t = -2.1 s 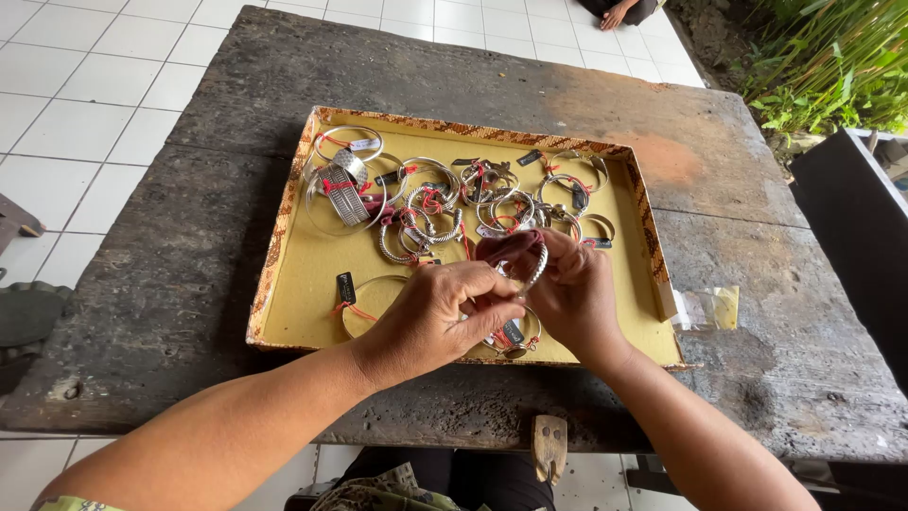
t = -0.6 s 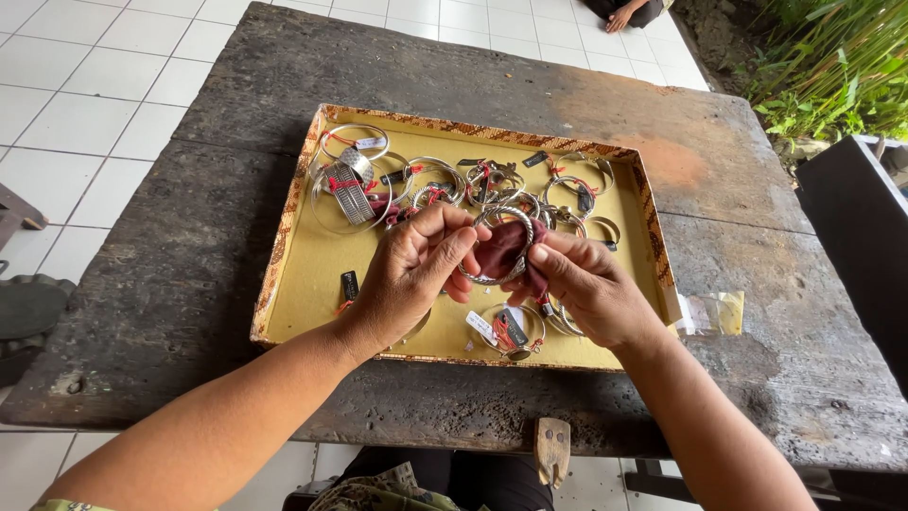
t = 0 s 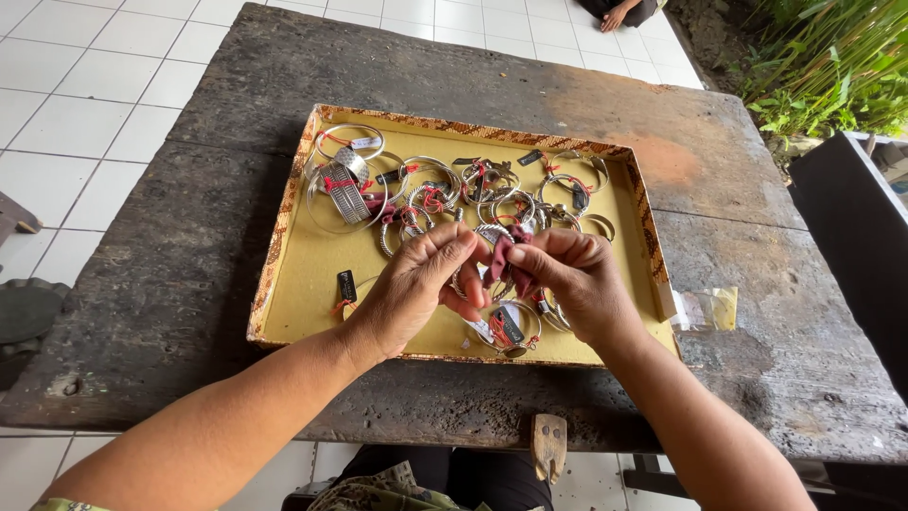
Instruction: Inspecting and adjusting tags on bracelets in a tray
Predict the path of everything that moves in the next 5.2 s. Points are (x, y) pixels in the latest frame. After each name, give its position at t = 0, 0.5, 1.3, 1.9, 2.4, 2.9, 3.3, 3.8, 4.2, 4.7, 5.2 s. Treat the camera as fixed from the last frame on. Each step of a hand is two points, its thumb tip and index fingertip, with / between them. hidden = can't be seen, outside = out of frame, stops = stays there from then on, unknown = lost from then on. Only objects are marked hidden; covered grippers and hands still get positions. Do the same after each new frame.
twisted silver bracelet with tags: (482, 261) (489, 246) (491, 244) (499, 255) (497, 254) (500, 252) (498, 251) (482, 232) (501, 253) (499, 253) (472, 225)
maroon polishing cloth: (509, 263) (503, 249) (504, 220) (502, 237) (509, 238) (502, 232) (502, 237) (531, 212) (507, 237) (518, 251) (534, 219)
left hand: (470, 234)/(495, 259) (468, 233)/(488, 252) (486, 252)/(500, 277) (498, 271)/(511, 290) (496, 265)/(508, 286) (497, 267)/(504, 288) (497, 265)/(502, 282) (466, 235)/(487, 252) (498, 270)/(508, 290) (494, 268)/(510, 289) (454, 220)/(477, 244)
right hand: (504, 251)/(511, 271) (511, 242)/(486, 259) (514, 251)/(514, 227) (519, 252)/(508, 257) (519, 252)/(513, 255) (510, 258)/(510, 254) (505, 264)/(512, 268) (554, 207)/(529, 216) (495, 253)/(495, 246) (518, 246)/(524, 280) (551, 215)/(538, 216)

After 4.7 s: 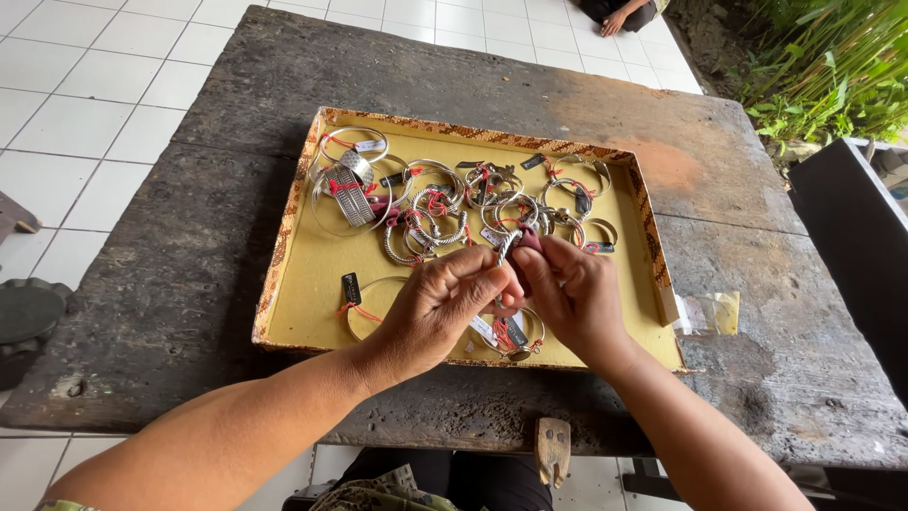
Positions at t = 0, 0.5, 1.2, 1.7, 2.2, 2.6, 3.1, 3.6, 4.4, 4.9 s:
twisted silver bracelet with tags: (506, 257) (481, 229) (491, 243) (496, 252) (514, 270) (534, 282) (483, 233) (513, 257) (528, 278) (502, 274)
maroon polishing cloth: (525, 255) (540, 224) (523, 239) (514, 239) (522, 247) (519, 253) (540, 242) (516, 239) (523, 258) (531, 237)
left hand: (503, 272)/(518, 293) (463, 224)/(485, 248) (476, 244)/(501, 266) (489, 256)/(509, 280) (515, 291)/(520, 311) (533, 323)/(522, 326) (465, 227)/(487, 239) (503, 265)/(512, 280) (520, 291)/(515, 319) (489, 253)/(506, 277)
right hand: (526, 250)/(531, 284) (558, 220)/(544, 220) (530, 243)/(522, 219) (520, 261)/(524, 258) (525, 262)/(524, 261) (520, 267)/(522, 257) (548, 220)/(523, 249) (514, 252)/(492, 251) (520, 268)/(507, 252) (535, 253)/(522, 227)

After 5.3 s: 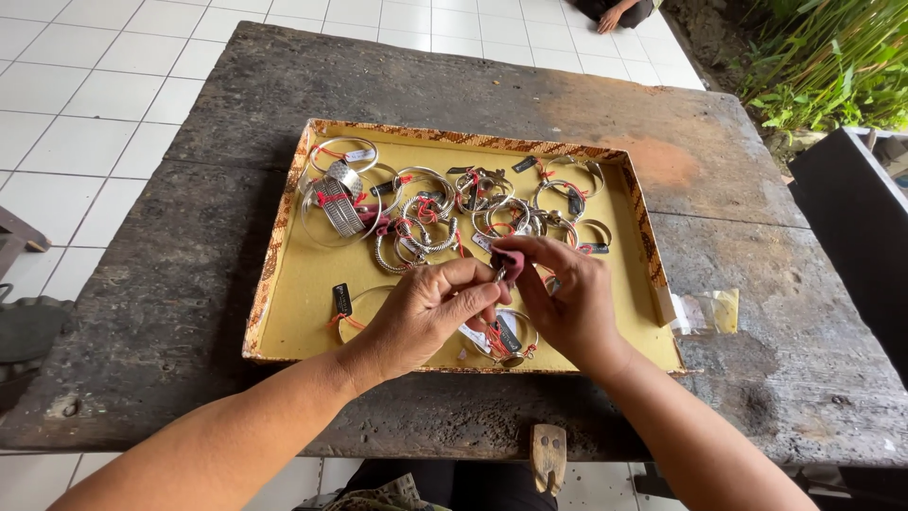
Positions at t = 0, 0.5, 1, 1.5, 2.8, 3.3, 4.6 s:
twisted silver bracelet with tags: (498, 280) (490, 288) (491, 262) (489, 272) (485, 245) (487, 275) (473, 258)
maroon polishing cloth: (508, 264) (494, 277) (520, 237) (504, 260) (507, 259) (508, 277) (495, 290)
left hand: (496, 287)/(504, 302) (494, 280)/(499, 298) (479, 254)/(496, 257) (493, 269)/(496, 265) (461, 236)/(472, 240) (490, 278)/(502, 289) (450, 227)/(465, 246)
right hand: (511, 261)/(498, 246) (504, 265)/(488, 256) (517, 246)/(502, 244) (507, 257)/(493, 231) (510, 249)/(495, 237) (502, 267)/(496, 256) (477, 283)/(472, 285)

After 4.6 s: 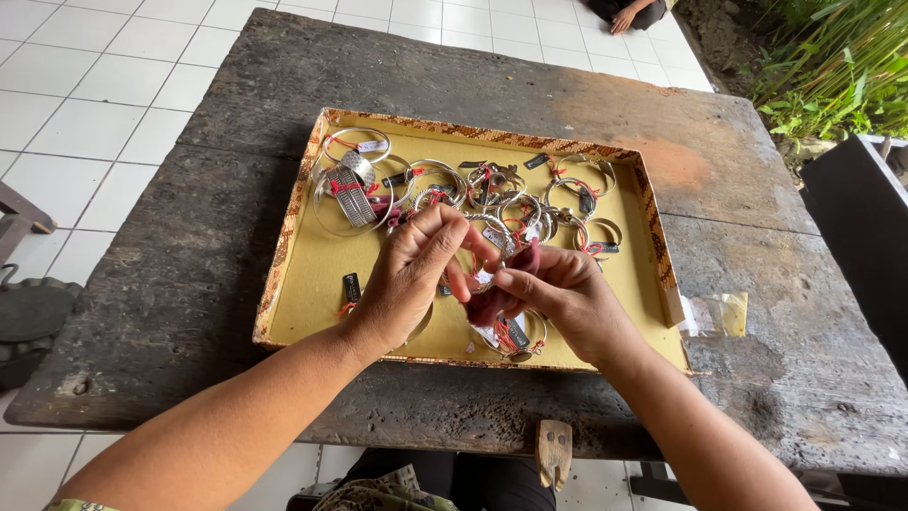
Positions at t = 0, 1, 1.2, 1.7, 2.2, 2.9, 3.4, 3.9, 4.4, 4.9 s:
twisted silver bracelet with tags: (487, 253) (463, 255) (456, 241) (464, 243) (474, 264) (472, 250) (470, 251) (486, 265) (479, 257) (475, 258)
maroon polishing cloth: (506, 285) (500, 306) (488, 313) (527, 277) (539, 282) (550, 285) (548, 301) (555, 283) (559, 251) (524, 260)
left hand: (464, 220)/(478, 240) (445, 210)/(460, 230) (427, 198)/(445, 225) (437, 207)/(452, 229) (461, 230)/(468, 248) (449, 214)/(459, 237) (446, 208)/(458, 235) (469, 227)/(474, 252) (461, 220)/(467, 237) (517, 276)/(511, 239)
right hand: (489, 278)/(483, 280) (503, 304)/(492, 272) (474, 337)/(457, 306) (513, 278)/(504, 275) (512, 274)/(510, 279) (504, 292)/(505, 278) (514, 280)/(506, 279) (519, 266)/(514, 258) (542, 229)/(535, 237) (515, 278)/(519, 235)

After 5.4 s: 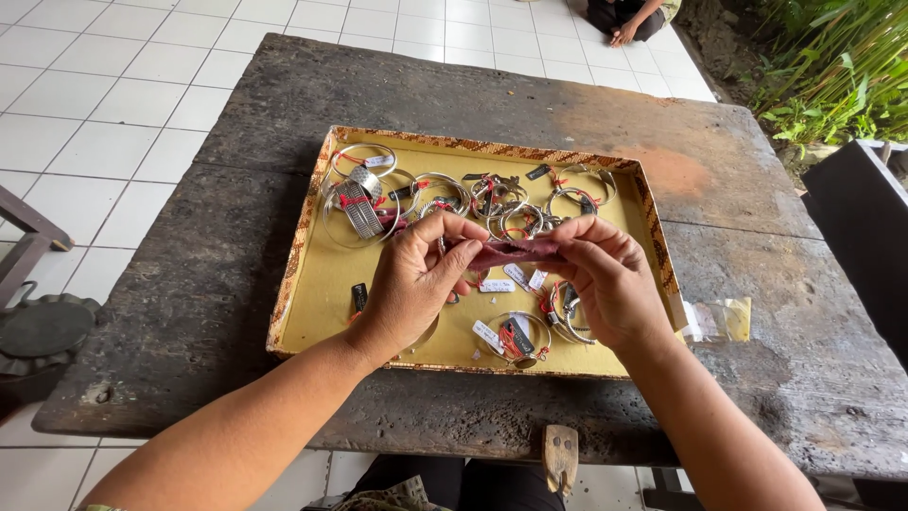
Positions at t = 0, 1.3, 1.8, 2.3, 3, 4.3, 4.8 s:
twisted silver bracelet with tags: (463, 260) (499, 265) (507, 273) (503, 276) (498, 313) (508, 258) (514, 276)
maroon polishing cloth: (512, 251) (522, 259) (509, 256) (519, 266) (531, 330) (520, 281) (517, 265)
left hand: (477, 241)/(483, 237) (486, 250)/(498, 261) (508, 279)/(511, 290) (505, 276)/(507, 285) (513, 305)/(514, 317) (484, 247)/(497, 258) (515, 288)/(517, 299)
right hand: (559, 240)/(554, 235) (523, 263)/(523, 247) (523, 258)/(522, 245) (514, 269)/(516, 255) (519, 304)/(518, 317) (537, 254)/(528, 260) (529, 254)/(521, 242)

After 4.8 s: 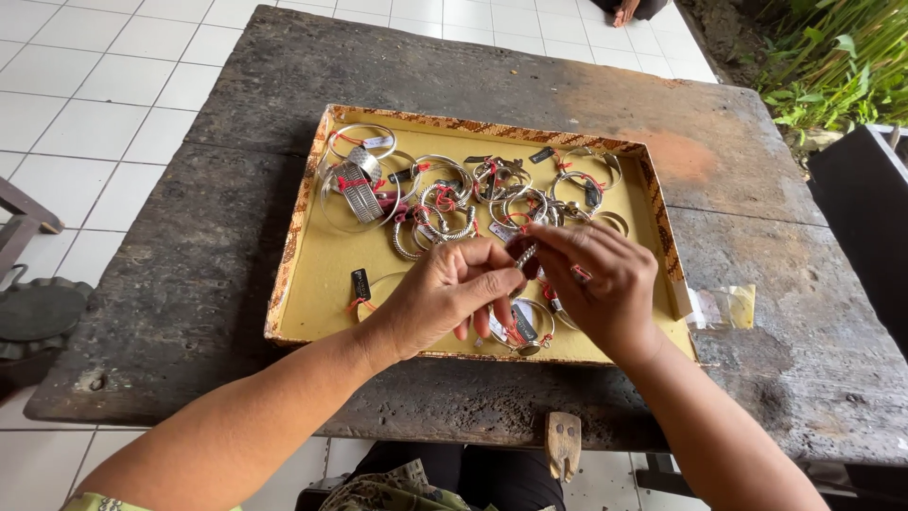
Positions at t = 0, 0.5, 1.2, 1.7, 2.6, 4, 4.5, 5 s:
twisted silver bracelet with tags: (521, 264) (524, 254) (520, 265) (525, 257) (506, 253) (499, 260) (510, 268) (497, 266)
maroon polishing cloth: (524, 253) (520, 239) (512, 238) (520, 235) (546, 193) (516, 264) (519, 279) (510, 265)
left hand: (522, 276)/(523, 287) (520, 272)/(518, 276) (524, 277)/(520, 282) (525, 271)/(525, 277) (480, 226)/(494, 238) (487, 240)/(494, 242) (512, 244)/(514, 241) (500, 249)/(496, 248)
right hand: (536, 241)/(529, 229) (542, 235)/(538, 218) (532, 239)/(517, 230) (546, 240)/(536, 226) (564, 220)/(555, 191) (522, 264)/(512, 244) (534, 257)/(533, 262) (512, 263)/(502, 233)

